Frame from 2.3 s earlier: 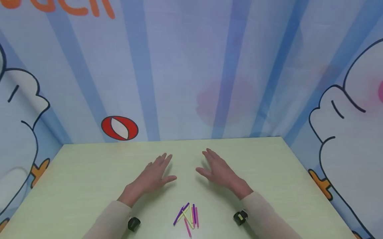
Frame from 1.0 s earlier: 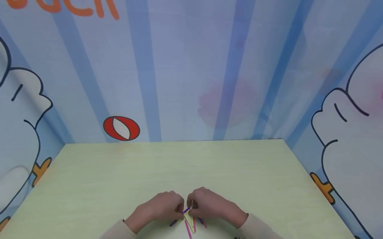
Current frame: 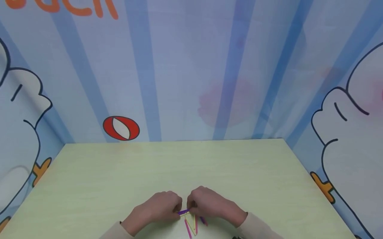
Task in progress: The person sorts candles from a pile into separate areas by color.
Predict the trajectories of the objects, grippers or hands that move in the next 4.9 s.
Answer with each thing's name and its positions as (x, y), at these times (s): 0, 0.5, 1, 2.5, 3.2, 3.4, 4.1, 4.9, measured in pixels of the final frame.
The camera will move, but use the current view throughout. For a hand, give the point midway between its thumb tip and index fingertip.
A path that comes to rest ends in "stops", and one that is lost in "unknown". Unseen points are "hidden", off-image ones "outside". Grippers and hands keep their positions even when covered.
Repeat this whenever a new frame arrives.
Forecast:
purple candle: (184, 212) (184, 211) (184, 211) (193, 171) (192, 166) (192, 165) (190, 164) (189, 166)
right hand: (189, 204) (190, 204) (188, 204) (196, 168) (193, 164) stops

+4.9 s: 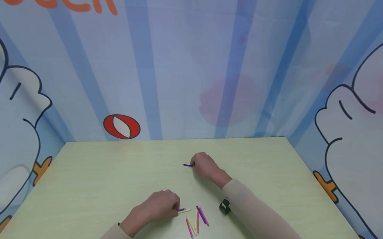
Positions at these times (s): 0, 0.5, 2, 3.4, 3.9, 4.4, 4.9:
right hand: (193, 162) (192, 163) (197, 192) (198, 206) stops

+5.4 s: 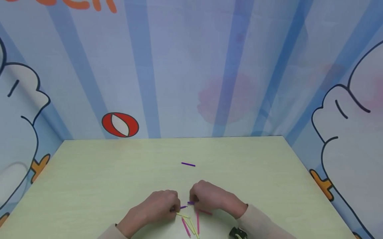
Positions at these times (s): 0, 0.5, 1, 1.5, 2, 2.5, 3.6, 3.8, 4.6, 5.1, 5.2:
purple candle: (193, 203) (192, 193) (192, 184) (192, 174) (195, 168) stops
right hand: (194, 198) (192, 188) (191, 180) (191, 171) (193, 166) stops

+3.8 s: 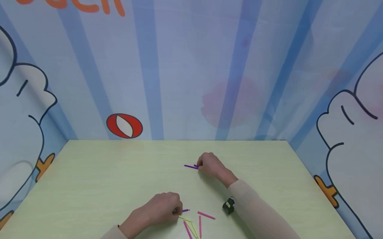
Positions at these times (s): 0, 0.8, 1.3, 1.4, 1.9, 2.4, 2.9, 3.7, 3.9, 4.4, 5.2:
right hand: (197, 164) (196, 163) (198, 164) (197, 166) (197, 173) (198, 184) (195, 197) (188, 204) (189, 205) stops

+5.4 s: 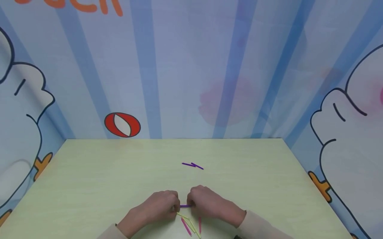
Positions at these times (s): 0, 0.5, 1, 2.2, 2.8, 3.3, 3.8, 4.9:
purple candle: (187, 206) (191, 193) (192, 180) (192, 167) (193, 167) stops
right hand: (191, 201) (194, 189) (195, 177) (194, 165) (194, 165) (195, 166) (195, 166) (198, 177)

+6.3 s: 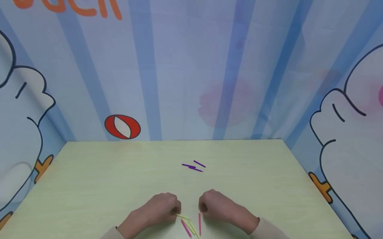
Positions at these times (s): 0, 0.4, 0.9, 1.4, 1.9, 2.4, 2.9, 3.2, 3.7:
yellow candle: (182, 216) (178, 211) (172, 205) (161, 198) (152, 192) (147, 190) stops
left hand: (176, 208) (174, 204) (168, 200) (158, 193) (151, 188) (145, 187) stops

